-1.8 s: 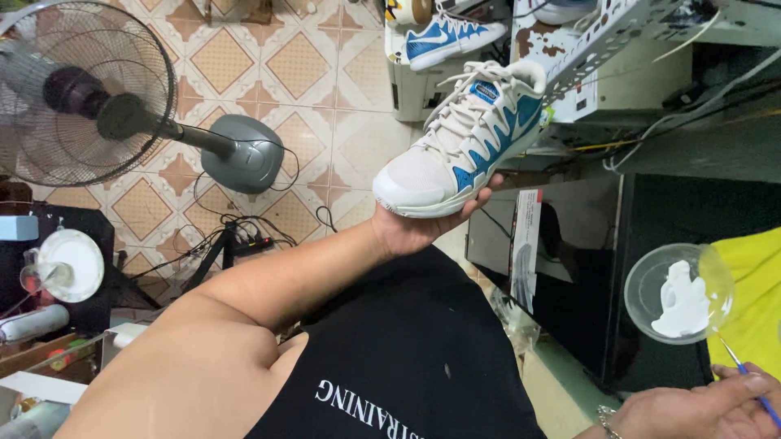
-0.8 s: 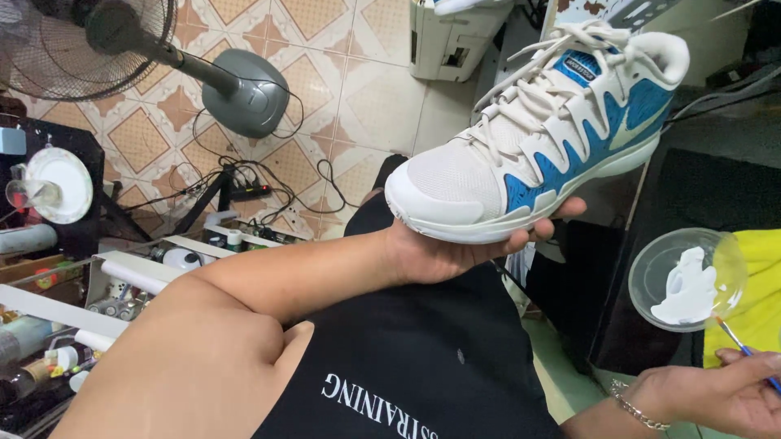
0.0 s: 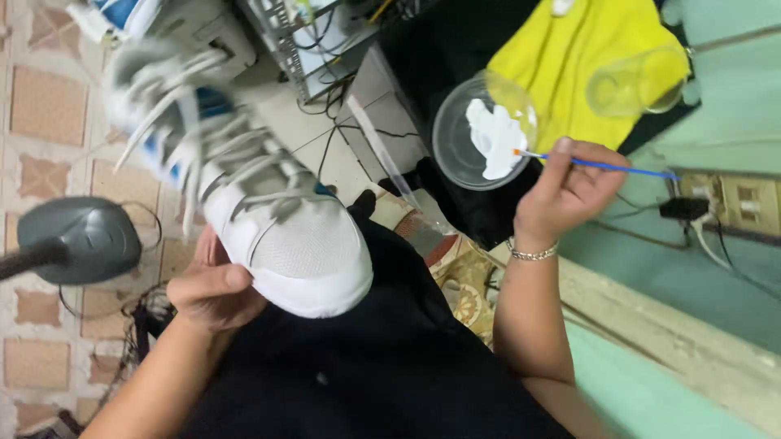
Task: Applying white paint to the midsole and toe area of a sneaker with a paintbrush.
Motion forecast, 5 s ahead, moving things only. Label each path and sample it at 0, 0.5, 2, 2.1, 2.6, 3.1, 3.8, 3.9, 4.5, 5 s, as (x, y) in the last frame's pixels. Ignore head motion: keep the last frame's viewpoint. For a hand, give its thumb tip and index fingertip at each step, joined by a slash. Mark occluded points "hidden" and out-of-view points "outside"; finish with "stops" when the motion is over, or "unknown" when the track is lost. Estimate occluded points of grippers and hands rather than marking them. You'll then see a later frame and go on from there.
white and blue sneaker: (238, 189) (246, 163) (231, 173) (231, 174) (222, 174) (222, 174) (216, 176) (213, 178) (210, 177) (217, 176)
blue-handled paintbrush: (596, 165) (598, 175) (500, 340) (506, 339) (489, 347) (492, 354) (493, 352) (511, 345) (491, 355) (511, 343)
left hand: (230, 274)/(276, 203) (312, 257)/(303, 183) (345, 263)/(327, 190) (344, 265)/(326, 190) (344, 266)/(337, 220) (343, 265)/(335, 228) (338, 266)/(328, 219) (337, 266)/(326, 218) (335, 264)/(325, 213) (334, 263)/(323, 204)
right hand: (566, 144)/(587, 152) (565, 151)/(586, 160) (466, 288)/(507, 311) (478, 291)/(515, 313) (449, 296)/(496, 319) (452, 299)/(496, 326) (455, 295)/(498, 323) (479, 289)/(515, 318) (448, 296)/(494, 326) (471, 282)/(510, 314)

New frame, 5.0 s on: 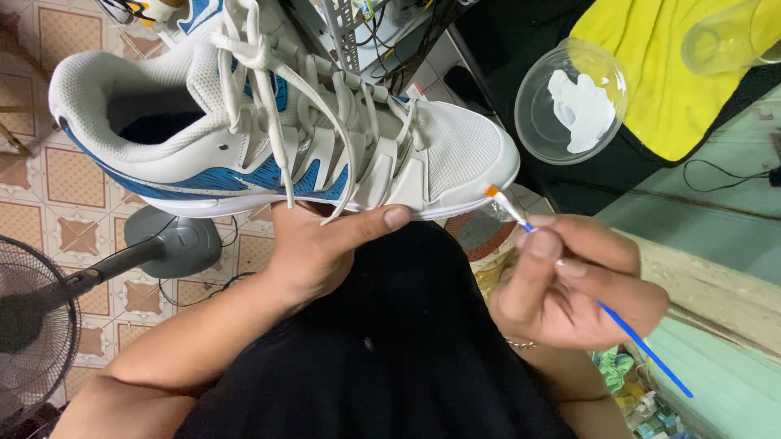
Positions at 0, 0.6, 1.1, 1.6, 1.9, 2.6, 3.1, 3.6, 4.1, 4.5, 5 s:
white and blue sneaker: (287, 134) (285, 132) (284, 131) (286, 129) (288, 129) (290, 130) (289, 132) (309, 141) (316, 141) (320, 140) (310, 136)
blue-handled paintbrush: (588, 291) (560, 297) (584, 289) (556, 299) (567, 288) (558, 296) (568, 284) (661, 158) (641, 157) (675, 254) (633, 256)
left hand: (396, 217)/(383, 162) (394, 216)/(382, 164) (389, 214)/(374, 155) (389, 209)/(370, 144) (390, 210)/(369, 141) (390, 212)/(372, 146) (387, 213)/(370, 148) (367, 212)/(357, 144) (371, 214)/(360, 149) (387, 208)/(372, 145) (394, 226)/(384, 154)
right hand: (540, 231)/(586, 260) (503, 245)/(560, 265) (533, 229)/(582, 257) (497, 256)/(553, 271) (509, 238)/(560, 257) (499, 244)/(551, 263) (516, 235)/(566, 254) (636, 132)/(659, 142) (613, 133)/(633, 140) (645, 210)/(673, 232) (582, 218)/(624, 241)

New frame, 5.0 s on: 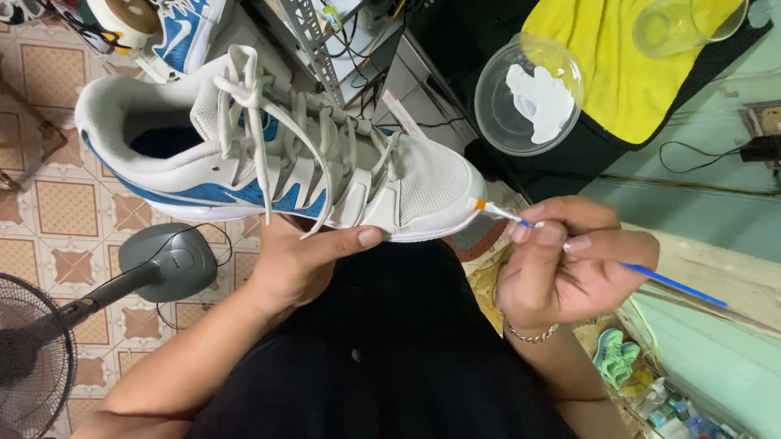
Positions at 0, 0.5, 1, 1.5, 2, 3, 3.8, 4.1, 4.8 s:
white and blue sneaker: (281, 159) (273, 168) (265, 171) (263, 170) (257, 178) (255, 180) (266, 162) (269, 162) (286, 158)
blue-handled paintbrush: (598, 254) (594, 284) (602, 270) (592, 282) (609, 269) (614, 276) (600, 271) (594, 280) (580, 247)
left hand: (369, 239)/(356, 169) (365, 246)/(370, 229) (368, 247)/(373, 231) (366, 249)/(373, 239) (360, 251)/(366, 241) (359, 254)/(371, 246) (353, 238)/(341, 171) (355, 236)/(344, 173) (358, 226)/(344, 159)
right hand: (547, 220)/(589, 239) (548, 236)/(590, 260) (550, 231)/(592, 255) (536, 234)/(582, 256) (555, 225)/(595, 247) (564, 229)/(601, 252) (536, 229)/(578, 253) (521, 236)/(569, 258) (511, 215)/(563, 227)

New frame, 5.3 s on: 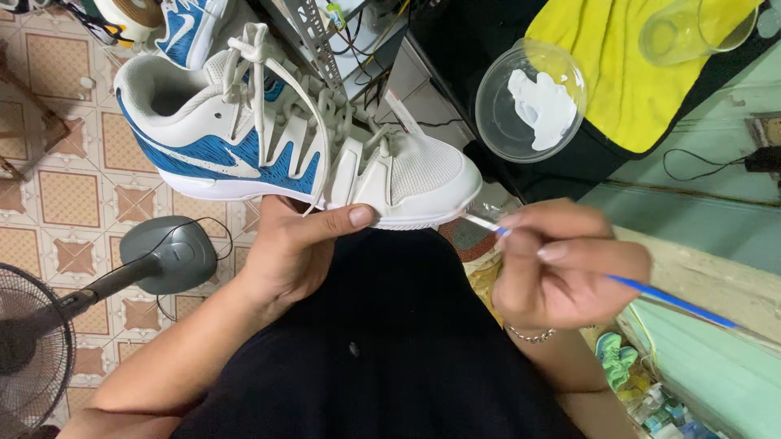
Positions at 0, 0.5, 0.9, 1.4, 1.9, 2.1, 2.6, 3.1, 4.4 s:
white and blue sneaker: (293, 146) (295, 146) (310, 156) (292, 145) (261, 145) (231, 124) (282, 144) (320, 137) (335, 147)
blue-handled paintbrush: (596, 270) (599, 269) (649, 251) (647, 235) (655, 180) (655, 148) (629, 137) (663, 175) (553, 268)
left hand: (363, 215)/(351, 150) (363, 216)/(351, 148) (339, 220)/(338, 146) (298, 204)/(321, 137) (283, 217)/(302, 123) (270, 192)/(279, 140) (313, 188)/(312, 149) (325, 173)/(343, 159) (342, 182)/(351, 156)
right hand: (523, 220)/(576, 236) (516, 225)/(570, 240) (603, 202)/(640, 229) (646, 207)/(651, 231) (653, 158)/(659, 171) (637, 122)/(653, 132) (592, 113)/(612, 121) (643, 145)/(662, 158) (514, 228)/(548, 241)

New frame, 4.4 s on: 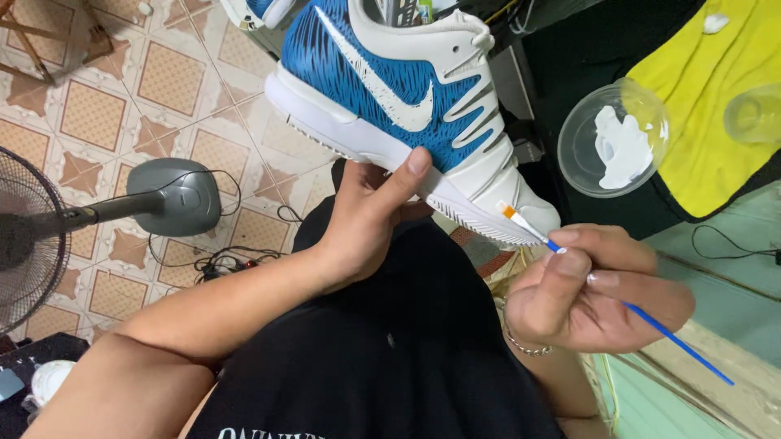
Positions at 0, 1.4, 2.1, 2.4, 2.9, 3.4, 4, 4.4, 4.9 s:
white and blue sneaker: (415, 122) (414, 130) stops
blue-handled paintbrush: (616, 295) (623, 321) (614, 327) (616, 332) (577, 331) (562, 330) (577, 327) stops
left hand: (417, 158)/(421, 137) (441, 194)/(446, 168) (442, 199)/(449, 172) stops
right hand: (585, 247)/(615, 268) (581, 268)/(627, 295) (579, 278)/(624, 307) (585, 283)/(629, 313) (545, 283)/(595, 316) (525, 280)/(581, 315) (539, 275)/(590, 311) (534, 274)/(591, 307) (528, 274)/(588, 305)

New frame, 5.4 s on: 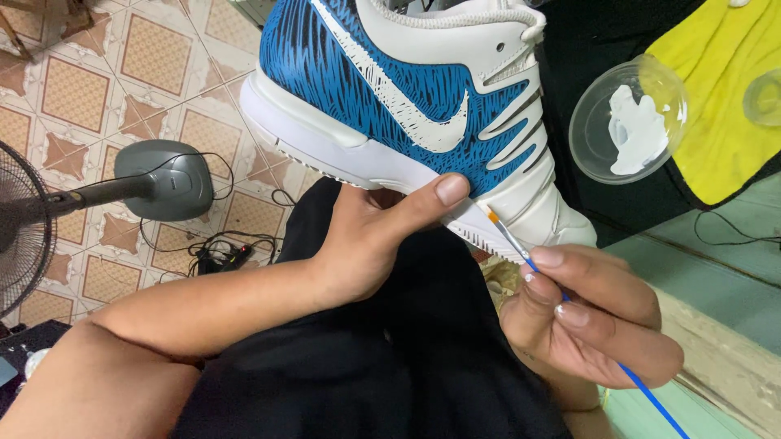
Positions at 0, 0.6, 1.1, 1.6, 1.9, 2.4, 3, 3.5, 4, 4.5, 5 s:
blue-handled paintbrush: (588, 327) (602, 320) (631, 327) (645, 313) (644, 307) (625, 315) (630, 322) (632, 324) (641, 312) (631, 310) (644, 307)
left hand: (451, 190)/(455, 162) (446, 182)/(448, 154) (444, 182)/(447, 158) (443, 180)/(448, 157) (442, 181)/(445, 159) (438, 179)/(443, 155) (442, 184)/(446, 152) (443, 187)/(444, 164) (444, 187)/(446, 157) (439, 187)/(441, 163) (439, 191)/(444, 159)
right hand: (533, 270)/(594, 301) (546, 257)/(598, 293) (586, 264)/(623, 293) (601, 253)/(636, 281) (597, 247)/(632, 275) (570, 248)/(619, 278) (571, 253)/(621, 284) (581, 257)/(625, 287) (588, 248)/(627, 279) (574, 249)/(619, 277) (583, 244)/(629, 273)

